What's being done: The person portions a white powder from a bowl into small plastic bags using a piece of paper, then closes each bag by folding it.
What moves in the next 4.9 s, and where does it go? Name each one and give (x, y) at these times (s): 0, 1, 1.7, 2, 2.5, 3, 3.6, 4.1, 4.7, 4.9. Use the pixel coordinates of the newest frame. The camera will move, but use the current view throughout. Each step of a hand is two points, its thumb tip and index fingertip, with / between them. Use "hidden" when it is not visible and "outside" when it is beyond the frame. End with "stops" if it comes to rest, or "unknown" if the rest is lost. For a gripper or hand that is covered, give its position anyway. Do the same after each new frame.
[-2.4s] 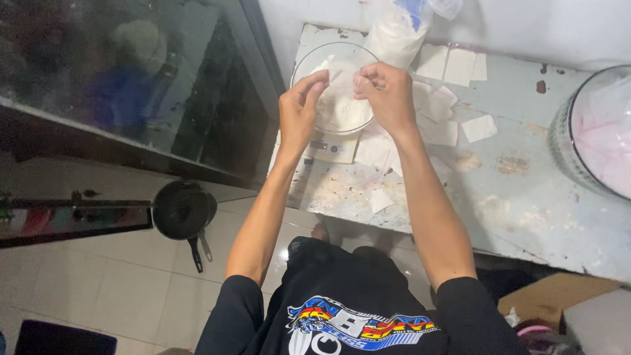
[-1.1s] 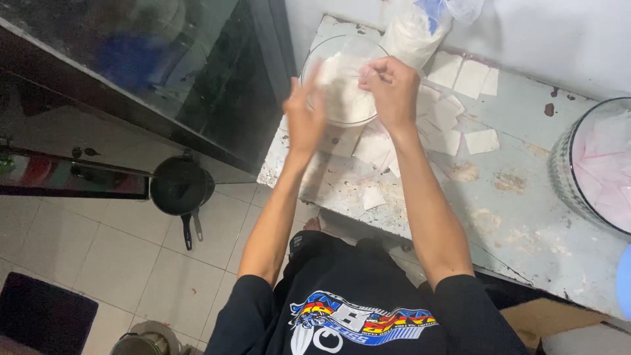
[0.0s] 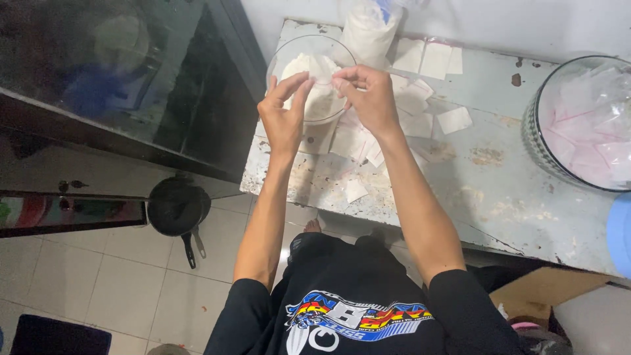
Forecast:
small clear zip bag: (323, 73) (313, 62) (341, 79) (406, 133) (483, 193) (620, 177) (622, 109) (630, 103) (615, 105) outside
left hand: (311, 82)/(312, 79) (295, 78)/(297, 74) (328, 86)/(325, 81) (400, 128)/(395, 129) (501, 185)/(497, 191) (517, 183)/(517, 185) (420, 179)/(419, 175) (365, 169)/(368, 167) (323, 164)/(328, 162) (326, 162)/(330, 160)
right hand: (335, 81)/(332, 82) (324, 77)/(327, 50) (349, 88)/(353, 83) (413, 135)/(413, 137) (481, 210)/(478, 214) (626, 180)/(618, 180) (627, 129)/(617, 120) (597, 126)/(604, 110) (597, 115)/(625, 95) (625, 111)/outside

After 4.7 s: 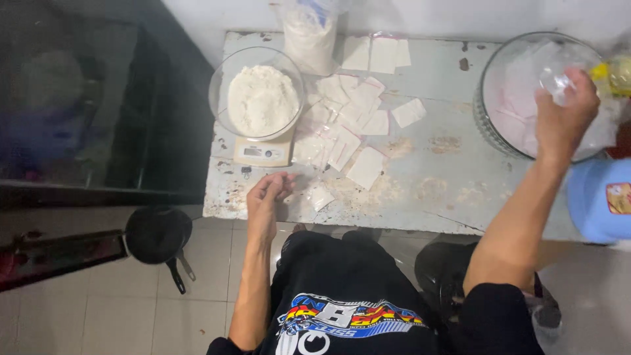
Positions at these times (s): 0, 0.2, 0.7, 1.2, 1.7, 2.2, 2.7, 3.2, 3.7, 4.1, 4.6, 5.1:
small clear zip bag: (557, 81) (573, 86) hidden hidden hidden hidden hidden hidden hidden hidden hidden hidden
small clear zip bag: (343, 148) (343, 148) (343, 148) (334, 151) (338, 136) (364, 129) (368, 131) (378, 133) (372, 146) (374, 144) (374, 145) (376, 152)
left hand: (282, 179)/(288, 176) (284, 176)/(290, 173) (308, 180)/(312, 175) (286, 193)/(292, 190) (300, 187)/(306, 185) (324, 171)/(323, 162) (380, 138)/(382, 138) (366, 128)/(363, 124) (379, 145)/(372, 140) (376, 142)/(368, 142) (381, 144)/(380, 141) (385, 152)/(380, 150)
right hand: (542, 92)/(564, 70) (565, 87)/(585, 64) (455, 96)/(451, 94) (337, 148)/(339, 132) (354, 138)/(354, 133) (375, 121)/(370, 112) (368, 146)/(373, 133) (391, 137)/(390, 134) (389, 134)/(392, 129) (390, 131)/(390, 118) (373, 156)/(371, 131) (383, 158)/(391, 157)

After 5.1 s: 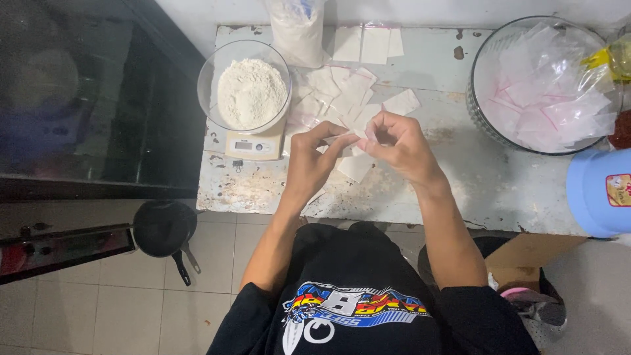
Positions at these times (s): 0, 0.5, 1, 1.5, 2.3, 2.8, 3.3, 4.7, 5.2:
small clear zip bag: (353, 138) (352, 135) (349, 134) (349, 133) (345, 133) (340, 137) (343, 128) (341, 136) (340, 134)
left hand: (360, 138)/(355, 136) (342, 129)/(342, 124) (329, 125)/(325, 113) (352, 122)/(351, 120) (343, 125)/(346, 123) (341, 138)/(341, 138) (342, 124)/(336, 128) (343, 125)/(339, 126) (340, 126)/(338, 119)
right hand: (362, 145)/(369, 144) (369, 130)/(373, 135) (368, 135)/(371, 139) (356, 131)/(361, 133) (356, 136)/(359, 140) (352, 140)/(354, 147) (357, 126)/(361, 114) (342, 134)/(342, 131) (344, 139)/(343, 135)

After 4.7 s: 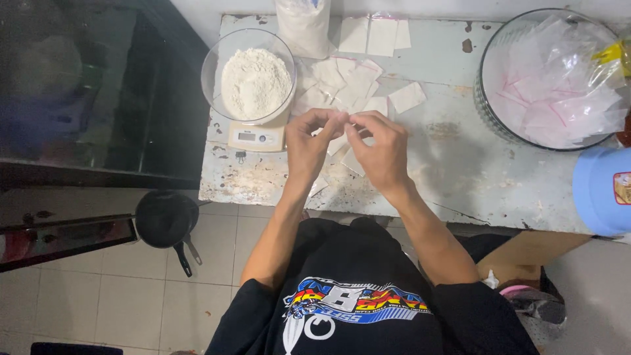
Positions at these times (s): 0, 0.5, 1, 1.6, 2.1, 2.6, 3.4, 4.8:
small clear zip bag: (345, 126) (345, 125) (346, 127) (347, 127) (344, 128) (339, 125) (272, 110) (234, 94)
left hand: (348, 115)/(344, 116) (345, 115)/(342, 109) (348, 119)/(346, 115) (350, 118)/(348, 114) (344, 118)/(345, 115) (336, 117)/(338, 116) (255, 105)/(258, 116) (247, 90)/(226, 74)
right hand: (347, 124)/(347, 121) (348, 129)/(348, 126) (341, 126)/(344, 125) (344, 125)/(345, 126) (346, 128)/(344, 127) (344, 120)/(348, 118) (273, 87)/(270, 88) (242, 90)/(243, 102)

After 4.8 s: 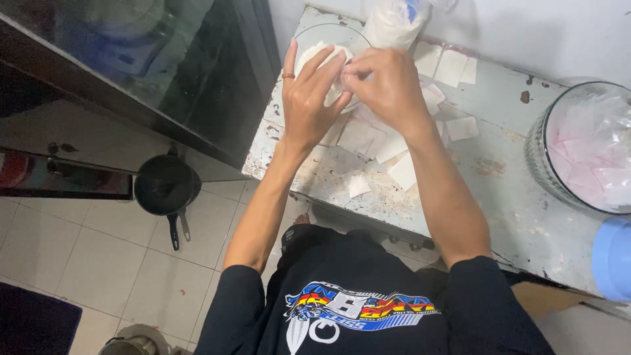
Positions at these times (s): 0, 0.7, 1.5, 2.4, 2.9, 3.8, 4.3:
small clear zip bag: (340, 79) (309, 31) (308, 63) (333, 65) (333, 63) (336, 63) (424, 89)
left hand: (348, 79)/(344, 59) (263, 63)/(301, 52) (246, 27)/(296, 28) (307, 69)/(314, 42) (300, 78)/(292, 49) (322, 76)/(324, 74) (410, 98)/(411, 101)
right hand: (351, 77)/(346, 89) (318, 29)/(321, 39) (322, 65)/(319, 56) (345, 67)/(342, 68) (344, 65)/(343, 68) (345, 78)/(347, 76) (430, 100)/(429, 99)

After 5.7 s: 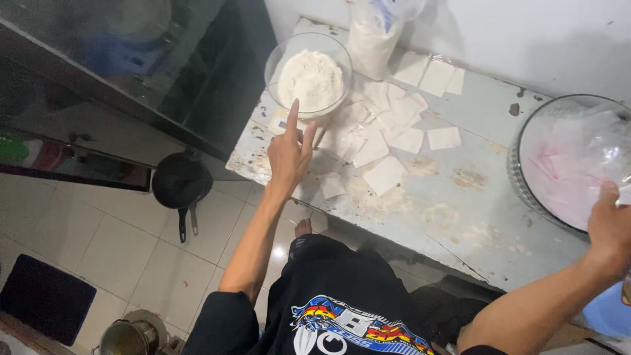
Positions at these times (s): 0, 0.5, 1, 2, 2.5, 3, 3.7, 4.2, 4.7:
small clear zip bag with a little powder: (331, 184) (331, 184) (336, 180) (373, 172) (397, 157) (393, 172) (378, 174) (385, 167) (375, 161)
left hand: (313, 126)/(295, 101) (309, 124)/(294, 103) (332, 171)/(317, 163) (369, 155)/(368, 159) (391, 153)/(380, 145) (395, 159)/(395, 163) (379, 156)/(378, 158) (382, 157)/(379, 158) (373, 148)/(372, 151)
right hand: (611, 181)/(607, 202) (496, 170)/(494, 163) (352, 174)/(354, 163) (380, 153)/(378, 153) (408, 162)/(405, 166) (395, 166)/(395, 165) (384, 160)/(384, 161) (396, 148)/(398, 148) (383, 149)/(379, 143)

